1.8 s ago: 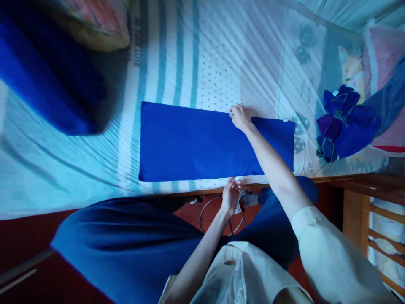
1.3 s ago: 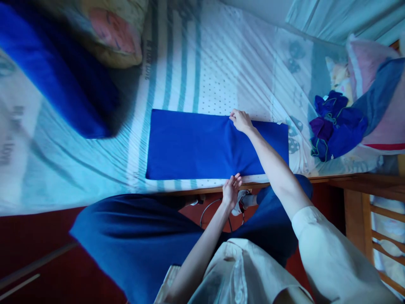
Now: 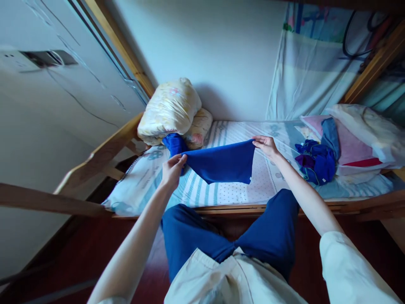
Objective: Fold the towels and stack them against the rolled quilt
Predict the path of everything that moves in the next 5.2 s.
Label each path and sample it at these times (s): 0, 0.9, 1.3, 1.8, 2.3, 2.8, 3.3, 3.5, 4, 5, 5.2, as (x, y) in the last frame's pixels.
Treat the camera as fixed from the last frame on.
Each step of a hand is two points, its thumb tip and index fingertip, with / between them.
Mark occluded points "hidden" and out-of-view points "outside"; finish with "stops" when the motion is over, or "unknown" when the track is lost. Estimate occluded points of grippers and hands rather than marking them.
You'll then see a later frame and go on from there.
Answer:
blue towel: (223, 162) (234, 176) (237, 178) (232, 149) (235, 181) (235, 181) (234, 181) (234, 180) (234, 183) stops
left hand: (188, 154)/(186, 158) (199, 164)/(197, 164) (210, 158)/(206, 159) (206, 150)/(204, 150) (218, 202)/(213, 203) (219, 197)/(214, 203) (220, 184)/(212, 188) (219, 179)/(215, 184) (217, 166)/(218, 165) unknown
right hand: (250, 142)/(250, 138) (270, 161)/(269, 156) (265, 158)/(265, 155) (258, 151)/(259, 147) (256, 198)/(254, 196) (254, 195)/(253, 194) (251, 184)/(250, 183) (249, 177)/(248, 176) (248, 163)/(249, 163) stops

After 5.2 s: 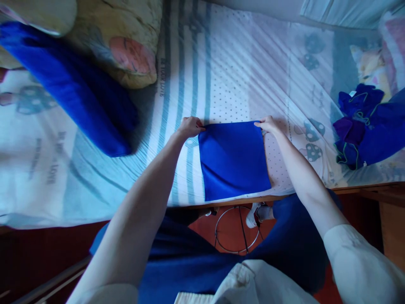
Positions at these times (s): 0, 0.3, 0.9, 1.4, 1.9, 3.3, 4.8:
blue towel: (234, 160) (234, 156) (233, 152) (234, 154) (233, 152) (237, 157) (237, 171)
left hand: (203, 126)/(201, 126) (213, 121)/(209, 113) (212, 174)/(208, 164) (203, 190)/(198, 182) (221, 130)/(211, 116) (211, 192)/(207, 181) (204, 201)/(206, 196)
right hand: (254, 121)/(257, 121) (246, 123)/(249, 113) (240, 142)/(243, 127) (241, 141)/(244, 126) (242, 126)/(247, 113) (267, 187)/(264, 178) (270, 194)/(266, 191)

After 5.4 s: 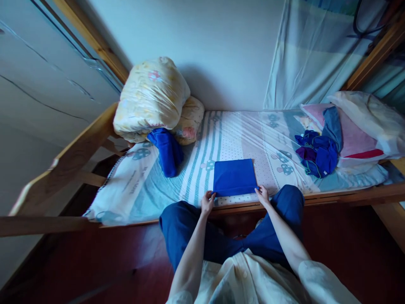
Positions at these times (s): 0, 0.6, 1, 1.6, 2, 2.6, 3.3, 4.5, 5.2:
blue towel: (235, 177) (235, 182) (234, 182) (234, 181) (234, 181) (234, 182) (234, 183) (234, 186) (234, 186)
left hand: (215, 192)/(213, 192) (213, 196)/(213, 198) (212, 195)/(213, 198) (219, 196)/(219, 192) (220, 203)/(224, 193) (219, 202)/(224, 195) (216, 199)/(218, 195) (213, 197)/(213, 199) (213, 198)/(214, 200)
right hand: (255, 188)/(255, 187) (255, 189)/(256, 191) (256, 189)/(256, 191) (256, 189)/(254, 187) (252, 197)/(246, 191) (253, 195)/(247, 191) (253, 192)/(251, 190) (253, 187)/(257, 192) (252, 187)/(257, 192)

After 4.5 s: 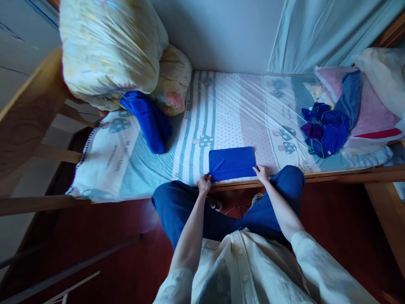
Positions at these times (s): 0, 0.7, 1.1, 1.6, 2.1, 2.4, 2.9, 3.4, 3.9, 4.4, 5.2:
left hand: (209, 175)/(210, 176) (210, 175)/(210, 178) (213, 174)/(212, 168) (216, 180)/(219, 169) (217, 180)/(219, 172) (217, 185)/(219, 176) (211, 179)/(212, 172) (209, 175)/(209, 175) (209, 175)/(209, 177) (211, 175)/(208, 169) (216, 179)/(219, 169)
right hand: (252, 166)/(256, 171) (251, 166)/(256, 171) (256, 169)/(254, 164) (251, 175)/(246, 167) (252, 175)/(246, 169) (253, 179)/(246, 172) (253, 170)/(252, 167) (253, 165)/(257, 169) (253, 167)/(257, 171) (256, 166)/(255, 163) (251, 172)/(246, 164)

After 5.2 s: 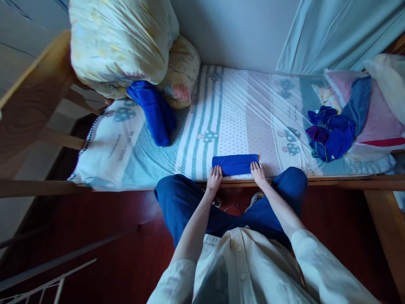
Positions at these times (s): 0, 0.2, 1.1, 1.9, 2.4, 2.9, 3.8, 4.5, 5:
blue towel: (235, 165) (236, 170) (235, 167) (236, 166) (235, 163) (239, 158) (152, 128) (149, 125) (150, 123)
left hand: (219, 176)/(222, 166) (218, 179)/(223, 172) (213, 166)/(212, 164) (215, 172)/(211, 166) (220, 161)/(215, 158) (229, 156)/(229, 148) (171, 148)/(155, 141) (167, 142)/(157, 139) (168, 143)/(145, 137)
right hand: (253, 171)/(249, 163) (254, 176)/(247, 168) (254, 164)/(258, 167) (257, 166)/(259, 163) (249, 170)/(250, 157) (229, 162)/(230, 154) (113, 127)/(130, 124) (118, 125)/(134, 123) (130, 128)/(150, 112)

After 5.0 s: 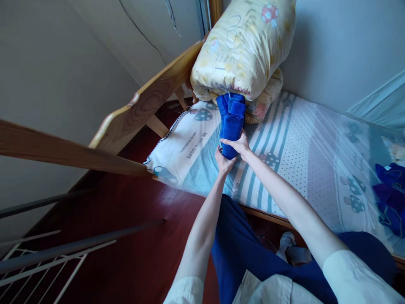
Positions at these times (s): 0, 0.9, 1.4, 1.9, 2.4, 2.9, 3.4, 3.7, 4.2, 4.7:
purple towel: (389, 196) (389, 196) (389, 196) (391, 200) (378, 216) (357, 252) outside outside outside outside
left hand: (236, 157)/(219, 146) (285, 224)/(292, 210) (285, 216)/(291, 207) (278, 210)/(296, 210) (287, 213)/(292, 204) (308, 267)/(315, 262) (302, 286)/(317, 283) (319, 283)/(332, 277) outside outside
right hand: (223, 139)/(237, 127) (379, 218)/(376, 211) (378, 211)/(378, 208) (365, 200)/(364, 195) (345, 228)/(339, 219) (329, 278)/(326, 281) outside outside outside outside

